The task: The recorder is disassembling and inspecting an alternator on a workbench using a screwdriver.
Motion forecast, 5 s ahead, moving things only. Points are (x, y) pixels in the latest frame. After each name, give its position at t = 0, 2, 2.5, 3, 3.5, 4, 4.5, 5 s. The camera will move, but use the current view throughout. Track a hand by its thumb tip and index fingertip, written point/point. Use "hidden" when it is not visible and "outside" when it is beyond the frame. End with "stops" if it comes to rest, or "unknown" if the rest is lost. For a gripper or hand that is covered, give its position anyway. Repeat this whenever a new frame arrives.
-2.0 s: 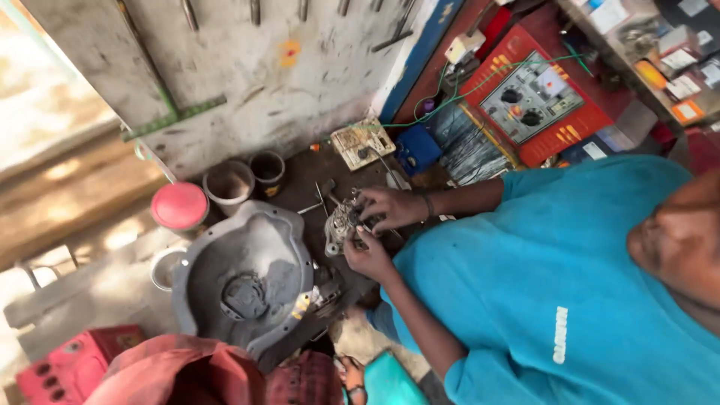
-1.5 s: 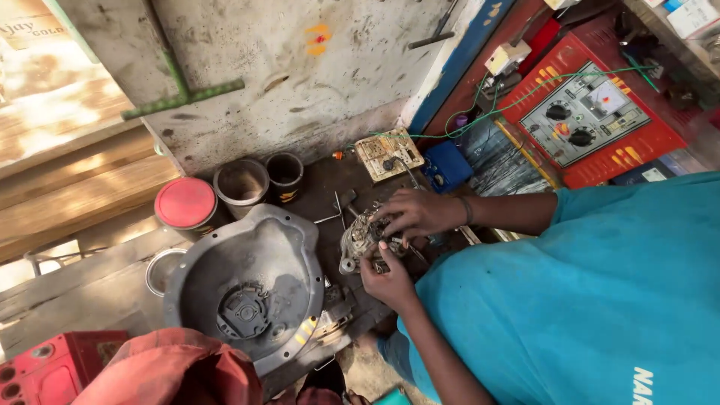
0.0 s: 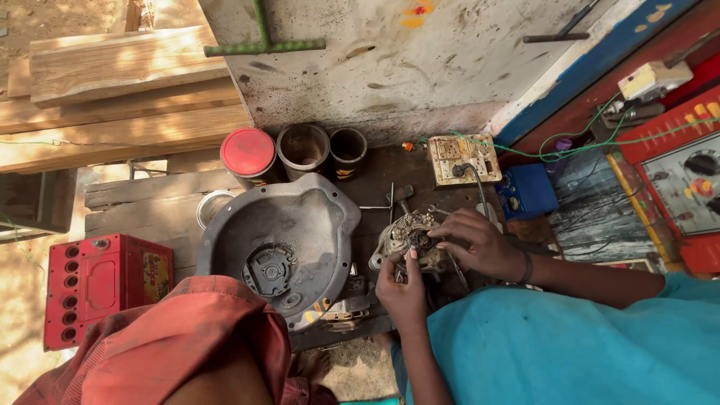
left hand: (410, 252)/(406, 255) (404, 253)/(397, 251) (400, 249)/(397, 252) (415, 250)/(392, 244) (416, 257)/(400, 246) (416, 258)/(400, 249) (419, 260)/(403, 251) (419, 262)/(397, 254)
right hand: (439, 249)/(432, 232) (432, 256)/(419, 245) (429, 249)/(419, 244) (429, 247)/(421, 227) (442, 232)/(434, 217) (437, 243)/(434, 218) (437, 248)/(434, 224) (439, 247)/(434, 225)

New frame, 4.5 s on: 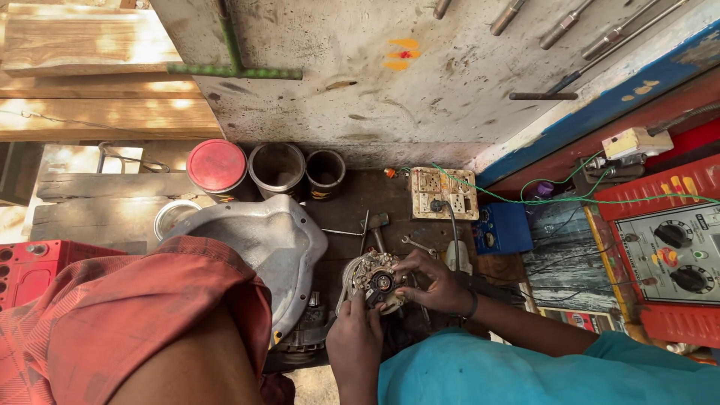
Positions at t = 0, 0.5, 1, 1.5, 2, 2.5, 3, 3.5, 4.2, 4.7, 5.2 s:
left hand: (376, 306)/(361, 295) (378, 307)/(357, 297) (378, 311)/(361, 298) (378, 307)/(364, 295) (379, 303)/(363, 294) (387, 302)/(364, 293) (389, 308)/(356, 294) (394, 326)/(376, 318) (394, 325)/(378, 311) (391, 326)/(375, 308) (387, 329)/(375, 309)
right hand: (398, 294)/(396, 270) (398, 294)/(395, 272) (402, 293)/(390, 275) (395, 297)/(388, 276) (397, 295)/(390, 273) (403, 294)/(393, 268) (419, 269)/(411, 255) (394, 251)/(387, 248) (402, 300)/(391, 258) (403, 312)/(395, 258) (401, 313)/(390, 275)

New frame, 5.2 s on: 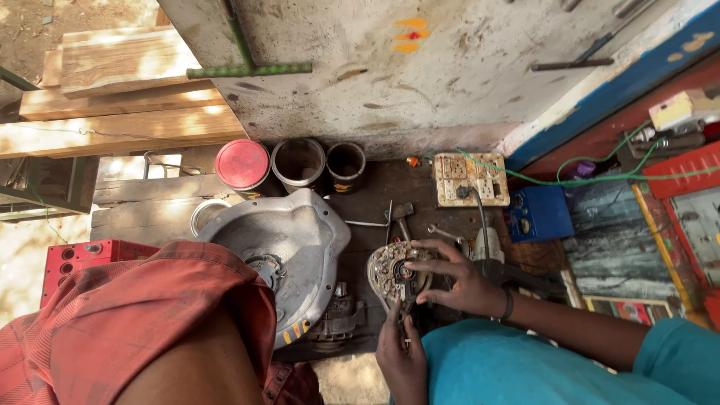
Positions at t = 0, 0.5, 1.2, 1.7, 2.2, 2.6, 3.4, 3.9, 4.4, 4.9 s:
left hand: (408, 321)/(395, 302) (403, 320)/(393, 298) (401, 317)/(393, 296) (402, 316)/(394, 296) (401, 313)/(389, 296) (412, 302)/(393, 291) (409, 302)/(388, 288) (409, 307)/(384, 297) stops
right hand: (421, 305)/(408, 267) (414, 310)/(405, 260) (413, 303)/(403, 259) (417, 301)/(407, 257) (428, 278)/(423, 249) (432, 277)/(425, 254) (428, 268)/(425, 247) (414, 282)/(409, 270) (413, 281)/(409, 268) (415, 283)/(405, 265)

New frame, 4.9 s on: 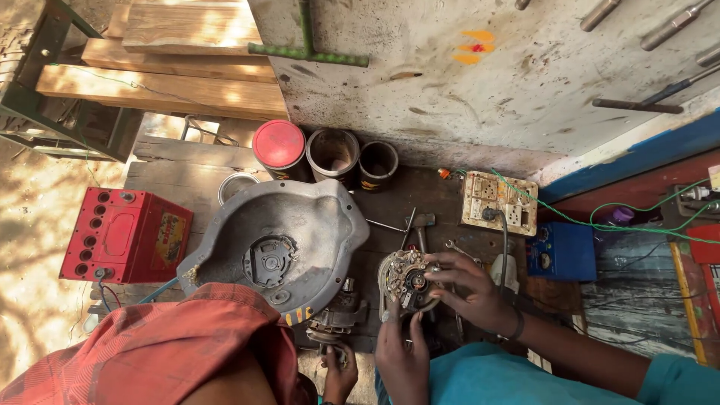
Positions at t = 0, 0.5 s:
left hand: (416, 318)/(395, 300) (394, 363)/(388, 358)
right hand: (432, 297)/(427, 277) outside/(348, 387)

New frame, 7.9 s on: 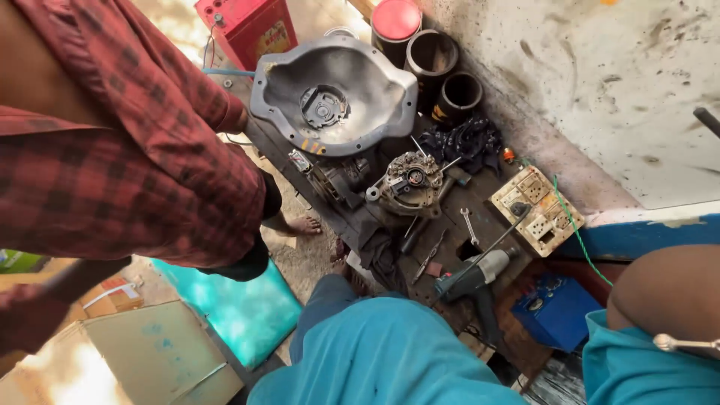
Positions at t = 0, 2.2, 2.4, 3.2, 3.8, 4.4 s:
dark round alternator rear cover: (324, 108) (324, 108) (324, 108) (324, 108) (324, 108) (319, 92)

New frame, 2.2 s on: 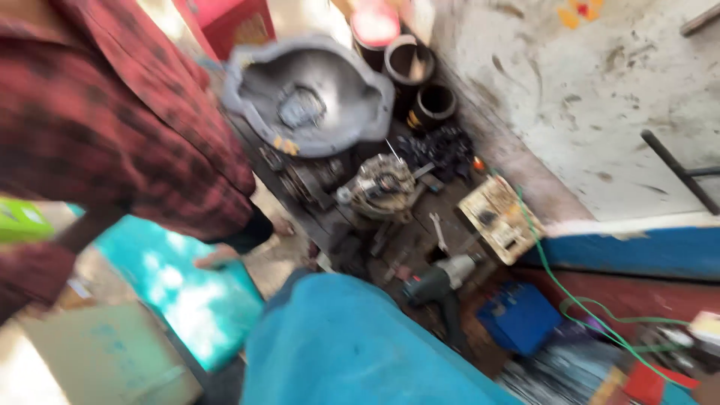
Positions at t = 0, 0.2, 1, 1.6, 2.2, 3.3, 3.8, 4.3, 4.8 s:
dark round alternator rear cover: (302, 108) (302, 108) (302, 108) (302, 108) (304, 92) (275, 84) stops

